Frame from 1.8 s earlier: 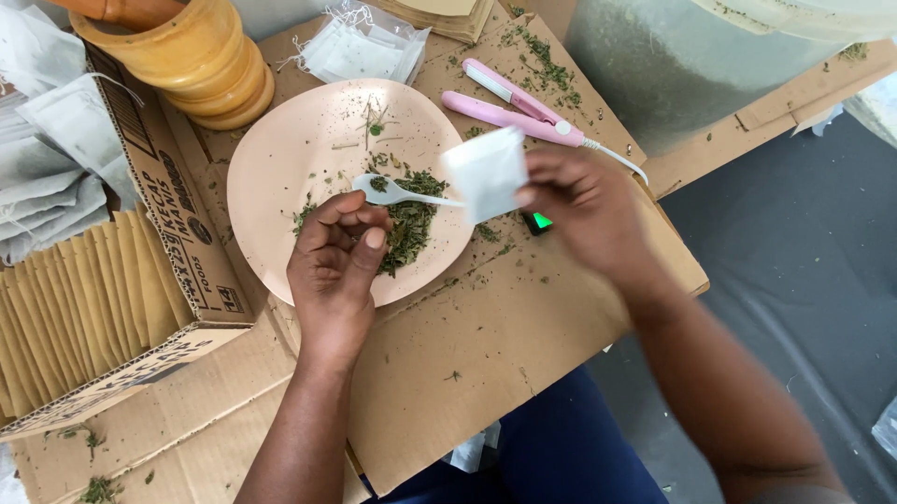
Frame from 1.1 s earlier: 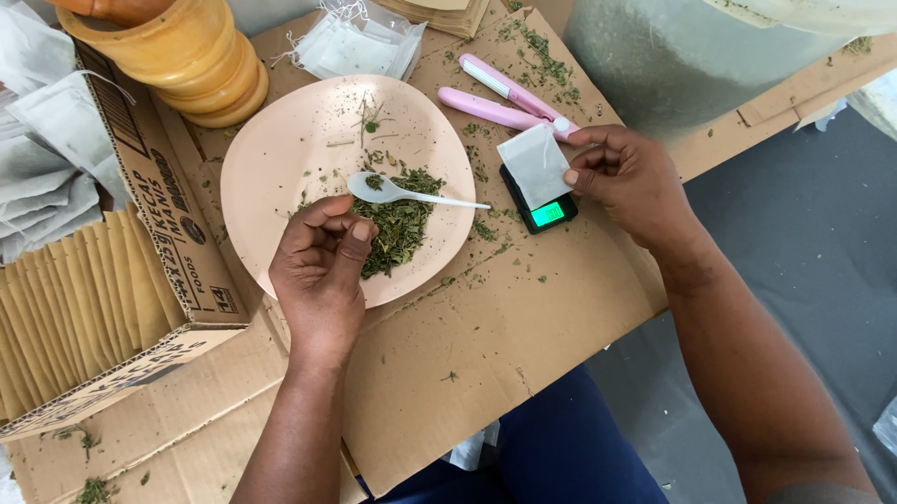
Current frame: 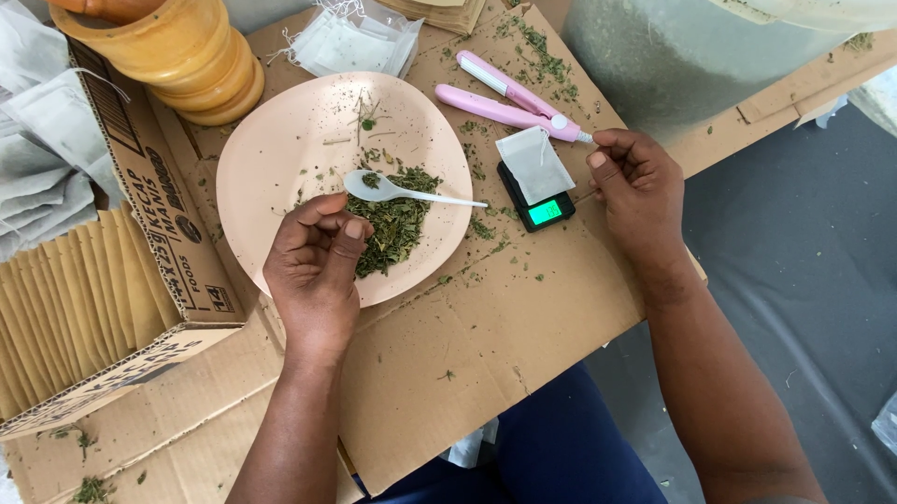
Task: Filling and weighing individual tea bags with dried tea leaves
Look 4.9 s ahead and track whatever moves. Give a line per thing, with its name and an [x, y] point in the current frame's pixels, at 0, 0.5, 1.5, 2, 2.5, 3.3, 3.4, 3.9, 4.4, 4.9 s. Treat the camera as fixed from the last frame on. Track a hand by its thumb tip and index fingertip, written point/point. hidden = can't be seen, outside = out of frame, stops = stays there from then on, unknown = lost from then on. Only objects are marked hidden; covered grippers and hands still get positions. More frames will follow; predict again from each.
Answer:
white drawstring tea bag: [534, 165] [534, 165] [533, 165] [529, 157] [392, 215] [370, 218] stops
left hand: [356, 222]/[343, 199] [356, 222]/[343, 199] [357, 223]/[344, 198] [370, 228]/[356, 201] [386, 239]/[378, 211] [356, 226]/[352, 212] [354, 227]/[349, 215] stops
right hand: [597, 153]/[597, 139] [598, 154]/[597, 140] [567, 161]/[564, 144] [562, 155]/[555, 140] [429, 215]/[413, 198] [574, 171]/[532, 167] [564, 176]/[530, 173] [562, 166]/[530, 172] [564, 167]/[531, 174] [565, 185]/[554, 157]

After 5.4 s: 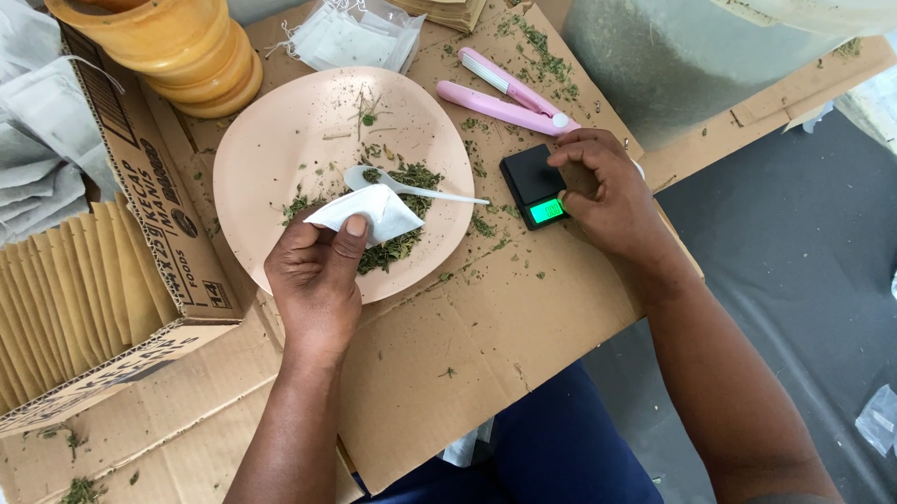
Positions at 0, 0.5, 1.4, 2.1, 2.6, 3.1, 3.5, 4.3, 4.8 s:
white drawstring tea bag: [370, 213] [376, 215] [465, 176] [538, 155] [533, 164] stops
left hand: [353, 221]/[348, 209] [366, 220]/[362, 207] [372, 224]/[366, 200] stops
right hand: [567, 193]/[549, 154] [582, 160]/[578, 136] [491, 196]/[483, 171] [566, 164]/[568, 159] [569, 155]/[564, 150] [593, 157]/[582, 150] [596, 154]/[585, 150] stops

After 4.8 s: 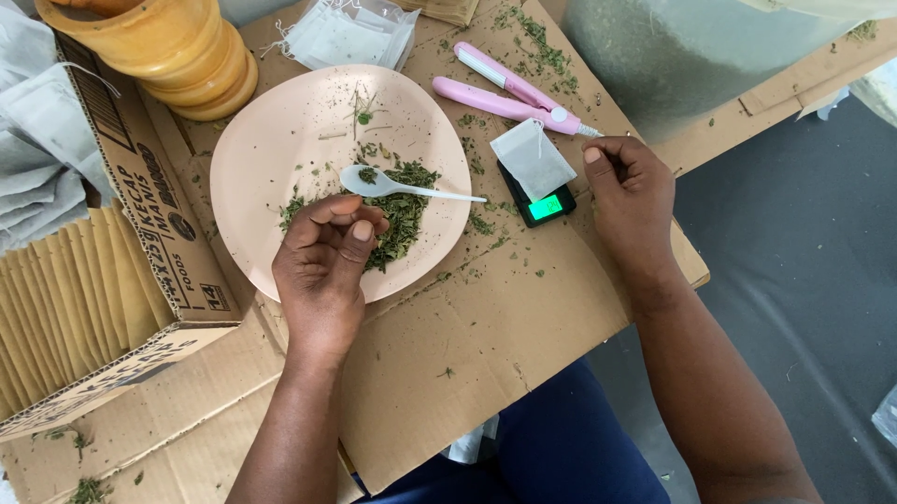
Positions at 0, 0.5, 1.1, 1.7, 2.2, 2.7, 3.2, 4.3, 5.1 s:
white drawstring tea bag: [533, 160] [533, 160] [533, 160] [548, 144] [359, 184] [295, 201] [293, 205] [335, 217] [349, 224]
white plastic spoon: [398, 188] [398, 188] [398, 188] [398, 188] [392, 189] [387, 190] [398, 182] [374, 154] [369, 161]
left hand: [365, 224]/[359, 203] [366, 224]/[359, 202] [351, 220]/[344, 197] [284, 207]/[275, 186] [310, 214]/[297, 188] [268, 202]/[267, 195] [253, 199]/[265, 200] [294, 209]/[311, 213] [309, 213]/[332, 221]
right hand: [598, 146]/[584, 146] [598, 146]/[584, 145] [583, 152]/[571, 143] [585, 156]/[577, 141] [403, 193]/[401, 180] [402, 185]/[397, 171] [430, 191]/[424, 181] [400, 159]/[396, 151] [394, 165]/[383, 156]

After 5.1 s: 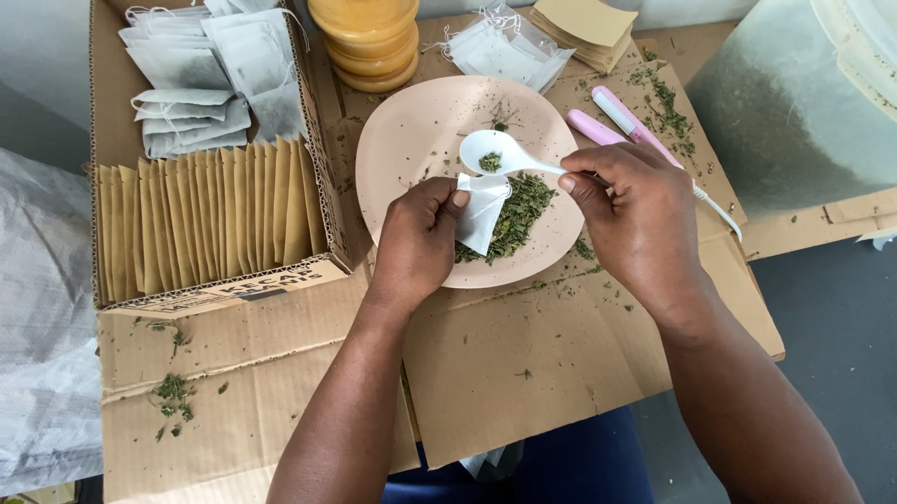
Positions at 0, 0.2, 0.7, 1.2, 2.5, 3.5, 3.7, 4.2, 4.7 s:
white drawstring tea bag: [479, 211] [479, 211] [480, 213] [482, 214] [480, 186] [459, 187] stops
white plastic spoon: [526, 161] [524, 163] [525, 163] [526, 163] [516, 192] stops
left hand: [458, 191]/[470, 205] [457, 192]/[469, 203] [457, 192]/[468, 206] [458, 193]/[469, 206] [454, 179]/[470, 179] [454, 181]/[448, 173] [449, 180]/[443, 172] stops
right hand: [564, 169]/[560, 159] [566, 171]/[563, 161] [563, 172]/[562, 162] [566, 172]/[565, 163] [520, 191]/[519, 178] [708, 210]/[655, 205] [702, 210]/[655, 206] stops

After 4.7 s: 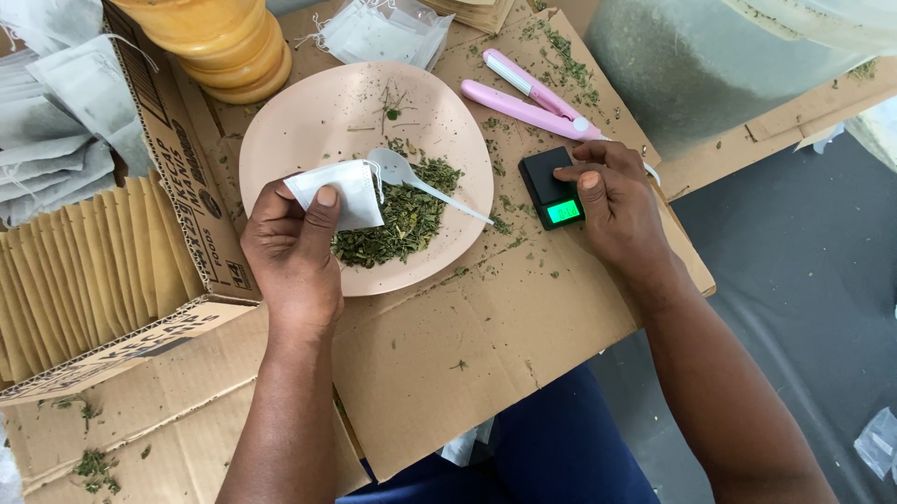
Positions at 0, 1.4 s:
right hand: [592, 163]/[555, 170] [587, 192]/[579, 157]

